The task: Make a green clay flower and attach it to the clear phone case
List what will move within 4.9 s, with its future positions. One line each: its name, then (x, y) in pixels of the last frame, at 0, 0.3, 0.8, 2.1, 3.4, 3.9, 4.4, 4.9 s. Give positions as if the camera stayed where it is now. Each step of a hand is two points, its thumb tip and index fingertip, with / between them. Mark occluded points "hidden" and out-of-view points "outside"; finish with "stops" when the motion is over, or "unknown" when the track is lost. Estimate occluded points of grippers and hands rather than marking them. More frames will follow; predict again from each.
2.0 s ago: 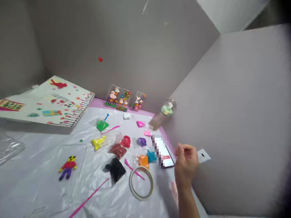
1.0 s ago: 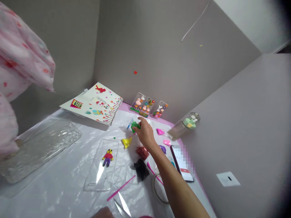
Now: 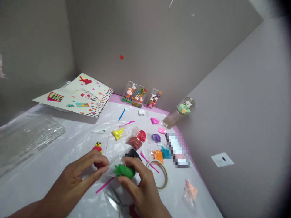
bag of green clay: (123, 171) (122, 173) (120, 176) (123, 174) (120, 171) (123, 171) (119, 178) (123, 175)
left hand: (106, 168)/(105, 168) (105, 165)/(106, 163) (107, 166)/(105, 173) (107, 170)/(102, 178) unknown
right hand: (118, 178)/(120, 162) (119, 179)/(120, 162) (113, 184)/(118, 164) (118, 179)/(121, 171) (118, 189)/(120, 195) (116, 186)/(115, 199) unknown

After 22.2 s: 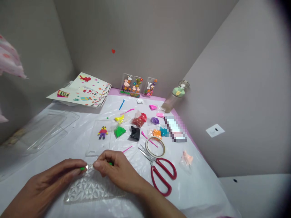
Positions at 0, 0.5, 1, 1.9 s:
small lump of green clay: (110, 163) (111, 163) (106, 155) hidden
right hand: (87, 164)/(98, 170) (90, 162)/(98, 171) (93, 158)/(95, 162) (97, 154)/(101, 162)

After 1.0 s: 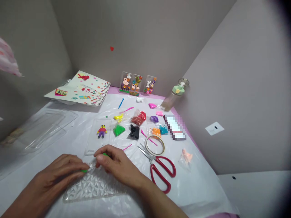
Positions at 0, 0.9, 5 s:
small lump of green clay: (105, 154) hidden (92, 170)
right hand: (92, 157)/(95, 161) (96, 153)/(101, 161) (87, 173)/(93, 168)

